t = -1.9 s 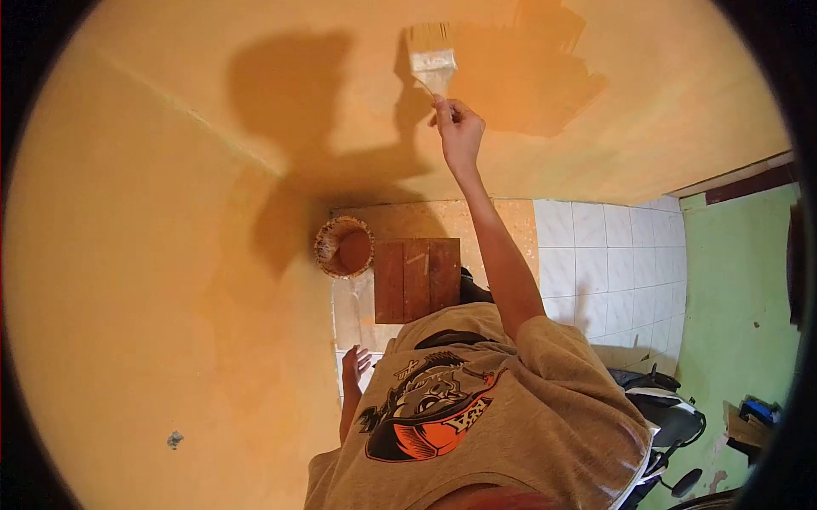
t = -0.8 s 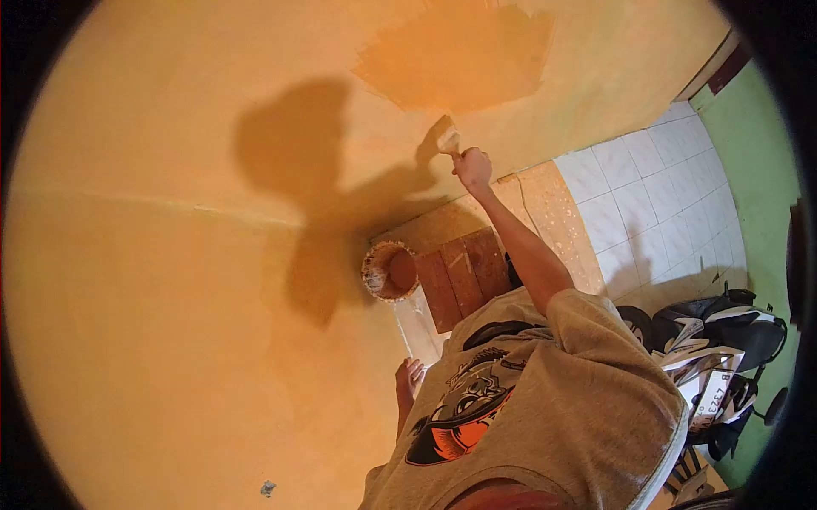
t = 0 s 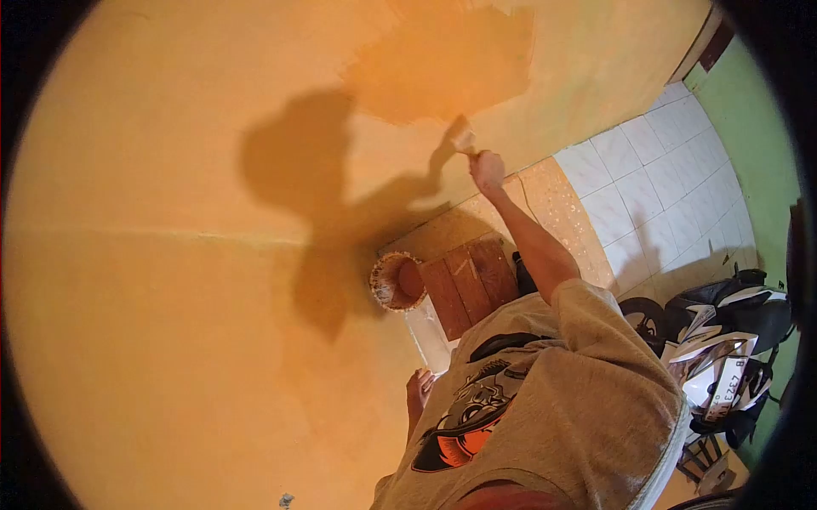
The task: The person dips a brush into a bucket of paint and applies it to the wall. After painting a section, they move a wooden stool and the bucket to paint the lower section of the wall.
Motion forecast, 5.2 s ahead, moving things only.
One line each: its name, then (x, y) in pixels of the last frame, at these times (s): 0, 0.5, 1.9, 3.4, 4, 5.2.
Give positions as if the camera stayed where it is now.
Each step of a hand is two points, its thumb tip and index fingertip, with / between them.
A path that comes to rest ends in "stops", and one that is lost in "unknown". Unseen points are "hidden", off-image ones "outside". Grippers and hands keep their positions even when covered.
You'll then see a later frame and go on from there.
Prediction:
wooden-handled paintbrush: (466, 143) (451, 130) (417, 85) (391, 35) (345, 77) (363, 147)
left hand: (417, 370)/(424, 369) (413, 356)/(417, 354) (433, 336)/(436, 335) (421, 352)/(426, 349) (425, 363)/(430, 359) (435, 365)/(437, 359)
right hand: (470, 153)/(479, 163) (465, 149)/(472, 153) (434, 96)/(444, 120) (388, 78)/(383, 113) (365, 103)/(369, 132) (373, 146)/(387, 164)

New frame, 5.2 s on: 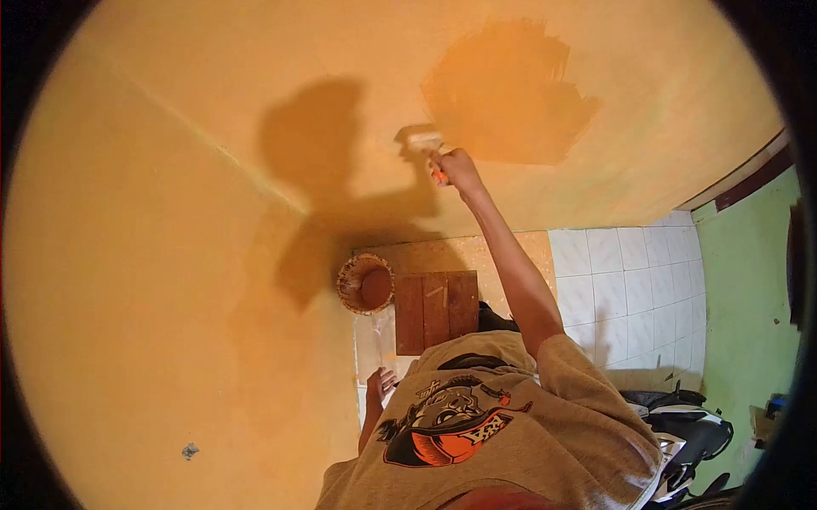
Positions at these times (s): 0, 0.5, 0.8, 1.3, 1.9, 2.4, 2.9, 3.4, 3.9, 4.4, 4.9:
wooden-handled paintbrush: (426, 143) (437, 107) (442, 115) (453, 155) (474, 96) (527, 9) (553, 95) (550, 160) (589, 46) (608, 66) (589, 149)
left hand: (383, 370)/(385, 365) (381, 369)/(386, 367) (379, 366)/(385, 365) (383, 363)/(387, 363) (385, 354)/(389, 354) (388, 358)/(391, 359) (391, 351)/(394, 352) (403, 349)/(407, 347) (411, 345)/(413, 345) (410, 342)/(410, 343) (420, 335)/(419, 337)
right hand: (435, 146)/(439, 167) (441, 129)/(442, 149) (436, 138)/(439, 156) (452, 161)/(453, 181) (476, 120)/(478, 141) (529, 49)/(520, 72) (559, 114)/(556, 132) (559, 163)/(562, 176) (603, 78)/(599, 95) (618, 92)/(614, 113) (591, 153)/(591, 170)

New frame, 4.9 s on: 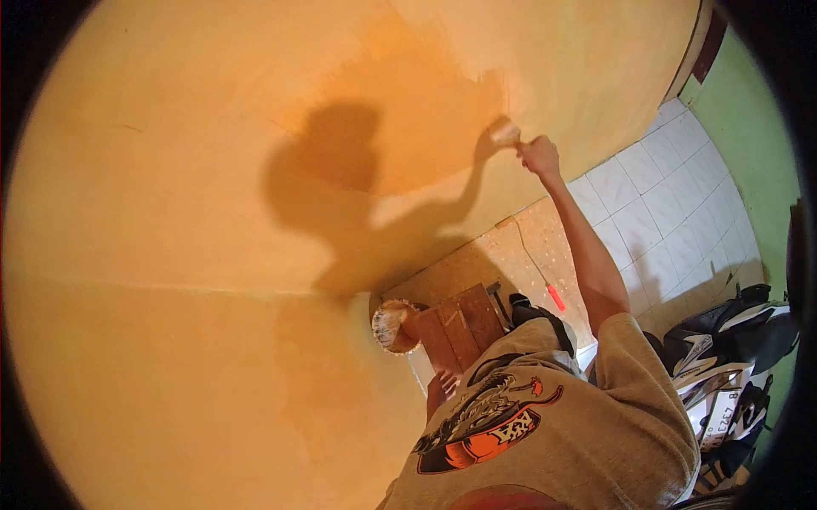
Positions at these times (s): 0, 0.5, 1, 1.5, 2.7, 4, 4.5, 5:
wooden-handled paintbrush: (507, 134) (482, 75) (481, 25) (493, 90) (455, 152) (487, 109) (498, 26) (508, 91)
right hand: (512, 138)/(521, 155) (507, 95)/(513, 112) (513, 54)/(516, 81) (511, 105)/(522, 123) (473, 150)/(492, 161) (512, 118)/(513, 132) (516, 47)/(514, 66) (528, 104)/(529, 114)

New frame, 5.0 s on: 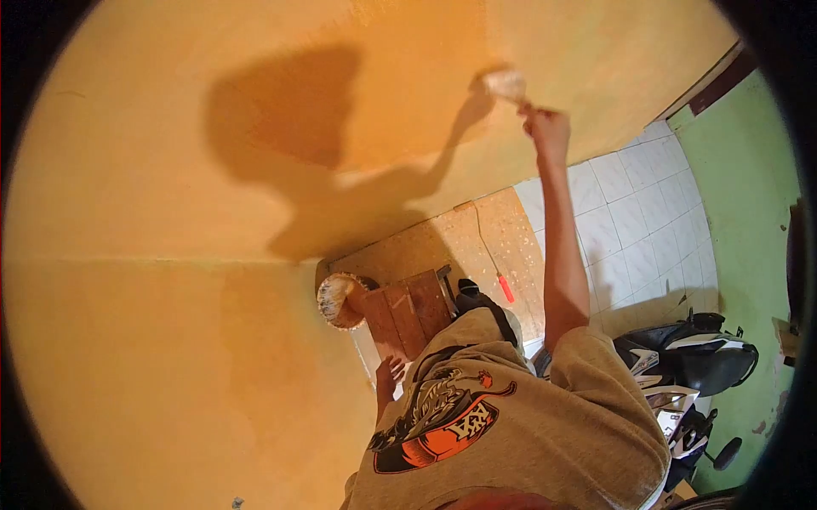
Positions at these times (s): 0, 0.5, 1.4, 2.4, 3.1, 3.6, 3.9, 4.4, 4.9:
wooden-handled paintbrush: (506, 85) (492, 105) (422, 143) (247, 58) (216, 138) (223, 160) (301, 178) (185, 152) (235, 151)
left hand: (389, 357)/(393, 356) (392, 356)/(396, 354) (391, 366)/(396, 363) (380, 370)/(385, 370) (380, 389)/(385, 385) (381, 393)/(387, 389) stops
right hand: (526, 104)/(523, 115) (514, 122)/(511, 136) (436, 147)/(437, 166) (284, 108)/(303, 128) (248, 177)/(266, 186) (249, 180)/(266, 199) (314, 196)/(322, 210) (226, 190)/(248, 212) (261, 182)/(277, 208)

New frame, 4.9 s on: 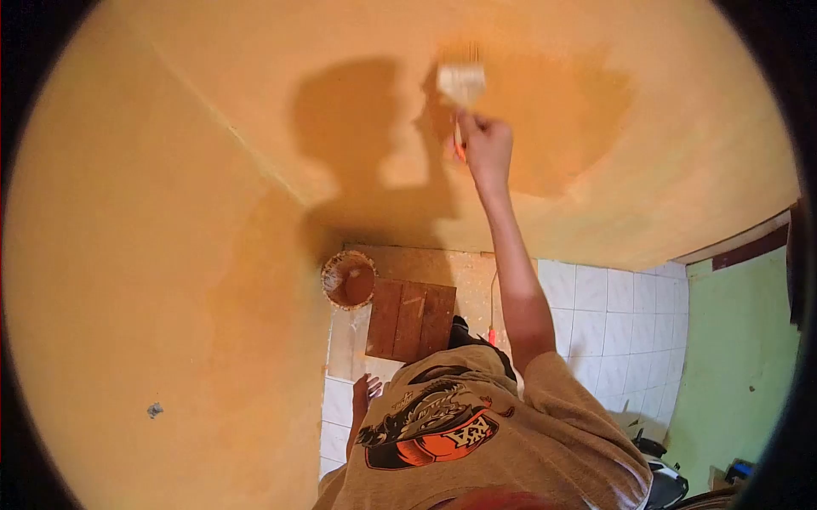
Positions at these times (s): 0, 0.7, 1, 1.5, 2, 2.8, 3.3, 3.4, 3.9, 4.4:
wooden-handled paintbrush: (461, 80) (492, 64) (494, 105) (539, 55) (559, 63) (588, 80) (613, 117) (637, 151) (541, 202) (521, 221)
left hand: (367, 373)/(371, 373) (371, 363)/(375, 363) (374, 355)/(377, 355) (379, 352)/(381, 352) (376, 351)/(378, 351) (383, 345)/(385, 346) (369, 355)/(371, 356) (370, 356)/(372, 357) (381, 349)/(379, 351) (434, 326)/(419, 326)
right hand: (463, 115)/(456, 140) (497, 97)/(485, 116) (500, 129)/(491, 142) (541, 88)/(527, 102) (562, 97)/(549, 109) (596, 113)/(582, 124) (610, 147)/(599, 158) (629, 143)/(616, 154) (541, 218)/(535, 233) (523, 232)/(519, 248)

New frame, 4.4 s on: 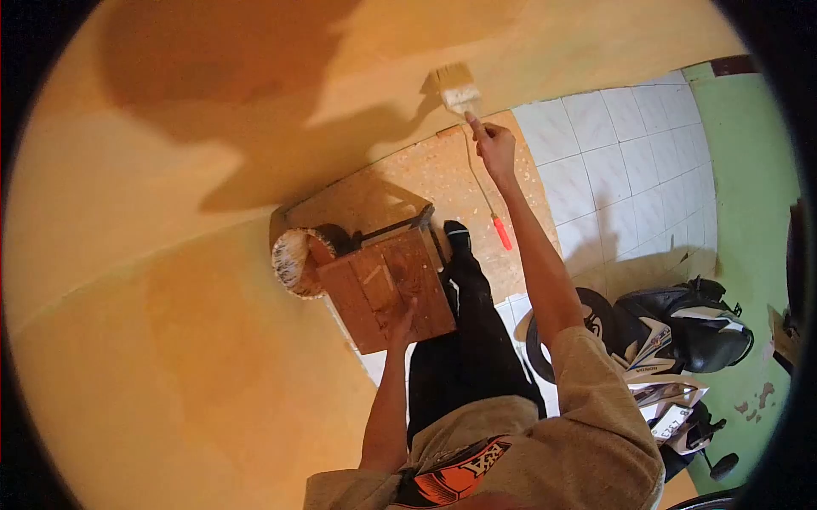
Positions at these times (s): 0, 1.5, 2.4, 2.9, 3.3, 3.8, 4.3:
wooden-handled paintbrush: (461, 97) (402, 100) (313, 102) (304, 155) (340, 160) (511, 266) (534, 172)
left hand: (413, 302)/(398, 298) (417, 288)/(388, 307) (417, 288)/(395, 302) (415, 286)/(380, 311) (420, 287)/(401, 298) (421, 285)/(409, 283) (417, 284)/(402, 283)
right hand: (474, 115)/(480, 142) (411, 126)/(428, 152) (325, 147)/(341, 175) (316, 182)/(336, 196) (350, 180)/(365, 193) (510, 273)/(508, 288) (540, 197)/(543, 207)

